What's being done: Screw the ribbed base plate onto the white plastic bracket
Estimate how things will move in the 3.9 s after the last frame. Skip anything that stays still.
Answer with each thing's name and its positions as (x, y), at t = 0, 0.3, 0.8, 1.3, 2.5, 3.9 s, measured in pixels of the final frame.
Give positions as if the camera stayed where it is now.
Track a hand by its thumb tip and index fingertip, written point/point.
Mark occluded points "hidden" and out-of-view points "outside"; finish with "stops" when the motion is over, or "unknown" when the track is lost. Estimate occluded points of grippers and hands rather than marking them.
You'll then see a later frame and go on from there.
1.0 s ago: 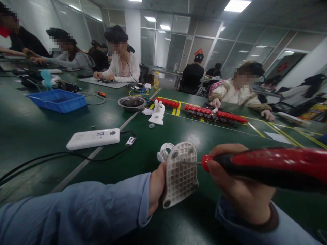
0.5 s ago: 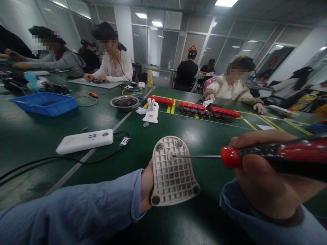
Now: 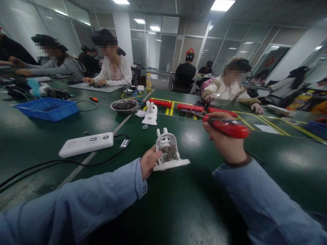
white plastic clip bracket with ribbed base: (169, 153) (172, 167) (170, 170) (168, 168) (172, 154) (174, 199)
small white forked pivot piece: (162, 132) (172, 142) (171, 150) (179, 135) hidden (204, 152)
left hand: (164, 150)/(170, 148) (169, 157)/(174, 149) (171, 163)/(177, 151) (167, 164)/(173, 150) (176, 146)/(169, 128) (162, 137)/(163, 135)

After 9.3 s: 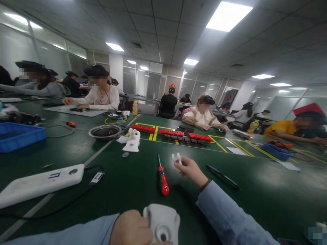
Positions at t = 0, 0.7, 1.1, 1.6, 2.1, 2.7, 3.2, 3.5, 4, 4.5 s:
white plastic clip bracket with ribbed base: (162, 227) (160, 235) (160, 240) (160, 240) (160, 240) (160, 240) (160, 240) (161, 241) (157, 232) (160, 220)
small white forked pivot piece: (177, 159) (168, 180) (168, 202) (172, 208) (178, 215) (171, 213) (171, 213) (166, 210) (165, 191) (164, 188)
round metal washer: hidden hidden hidden hidden hidden hidden (178, 205) (196, 188) (177, 205) (171, 204)
left hand: outside/(167, 235) outside/(166, 221) (149, 196)/(156, 187) unknown
right hand: (174, 165)/(175, 166) (162, 180)/(162, 175) (159, 218)/(163, 199) (155, 213)/(150, 197) (166, 188)/(156, 196) (186, 170)/(167, 177) (175, 205)/(175, 202) (185, 188)/(200, 199) (177, 211)/(180, 213) (167, 214)/(170, 216)

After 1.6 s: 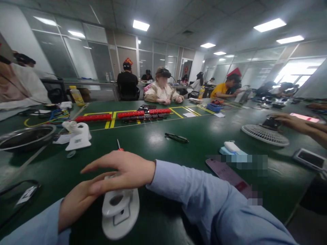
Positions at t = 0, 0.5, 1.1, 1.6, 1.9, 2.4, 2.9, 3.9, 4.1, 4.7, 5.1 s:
white plastic clip bracket with ribbed base: (120, 210) (120, 210) (120, 210) (120, 210) (120, 208) (115, 204) (115, 194) (106, 205) (104, 208) (93, 208) (93, 208)
small white forked pivot piece: (109, 181) (106, 186) (97, 187) (97, 187) (116, 184) (115, 170) (113, 168) (108, 164) (107, 168) hidden hidden
round metal washer: hidden hidden hidden (89, 179) (116, 156) (115, 177) (113, 179) (109, 181) hidden hidden hidden
right hand: (90, 195)/(89, 183) (95, 169)/(93, 179) (114, 144)/(102, 158) (83, 182)/(86, 178) (102, 161)/(124, 163) (115, 182)/(118, 182) (117, 187)/(121, 187) (114, 185)/(115, 178) (114, 190)/(113, 181) (116, 149)/(123, 148) (123, 138)/(117, 134)

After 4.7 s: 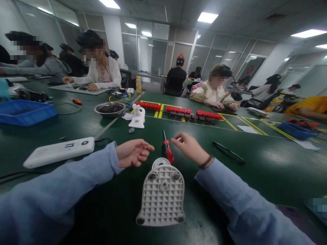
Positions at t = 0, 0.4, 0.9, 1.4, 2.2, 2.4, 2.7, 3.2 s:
red and black screwdriver: (168, 150) (177, 138) (223, 109) (249, 103) hidden hidden hidden hidden
left hand: (150, 149)/(150, 153) (146, 152)/(146, 143) (142, 139)/(144, 137) (153, 144)/(149, 148) (156, 146)/(159, 134) stops
right hand: (170, 140)/(174, 141) (177, 132)/(171, 126) (208, 108)/(204, 108) (246, 94)/(217, 105) (255, 115)/(228, 125) (249, 114)/(225, 125) (245, 115)/(225, 125) (229, 112)/(215, 123)

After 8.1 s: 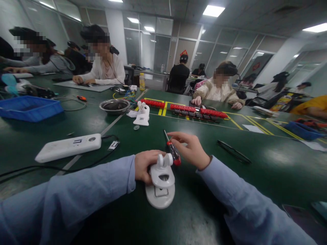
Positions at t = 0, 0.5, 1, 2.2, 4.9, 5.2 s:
white plastic clip bracket with ribbed base: (161, 185) (162, 184) (159, 175) (164, 138) (162, 195) (162, 195)
small white forked pivot piece: (164, 163) (185, 136) (184, 144) hidden (164, 170) (164, 171)
left hand: (162, 169)/(167, 160) (155, 184)/(171, 160) (154, 176)/(164, 134) (155, 141)/(161, 136) (143, 152)/(152, 149) unknown
right hand: (172, 141)/(165, 136) (175, 120)/(177, 137) (178, 129)/(173, 133) (179, 124)/(176, 121) (163, 148)/(155, 168) (151, 165)/(151, 151)

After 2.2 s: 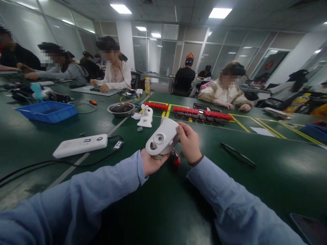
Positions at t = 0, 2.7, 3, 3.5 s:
white plastic clip bracket with ribbed base: (162, 139) (156, 190) stops
round metal washer: (158, 157) hidden hidden (168, 139)
left hand: (155, 143)/(162, 137) (142, 151)/(151, 149) unknown
right hand: (178, 127)/(176, 124) (159, 148)/(152, 166) (146, 162)/(147, 150) (170, 143)/(166, 142)

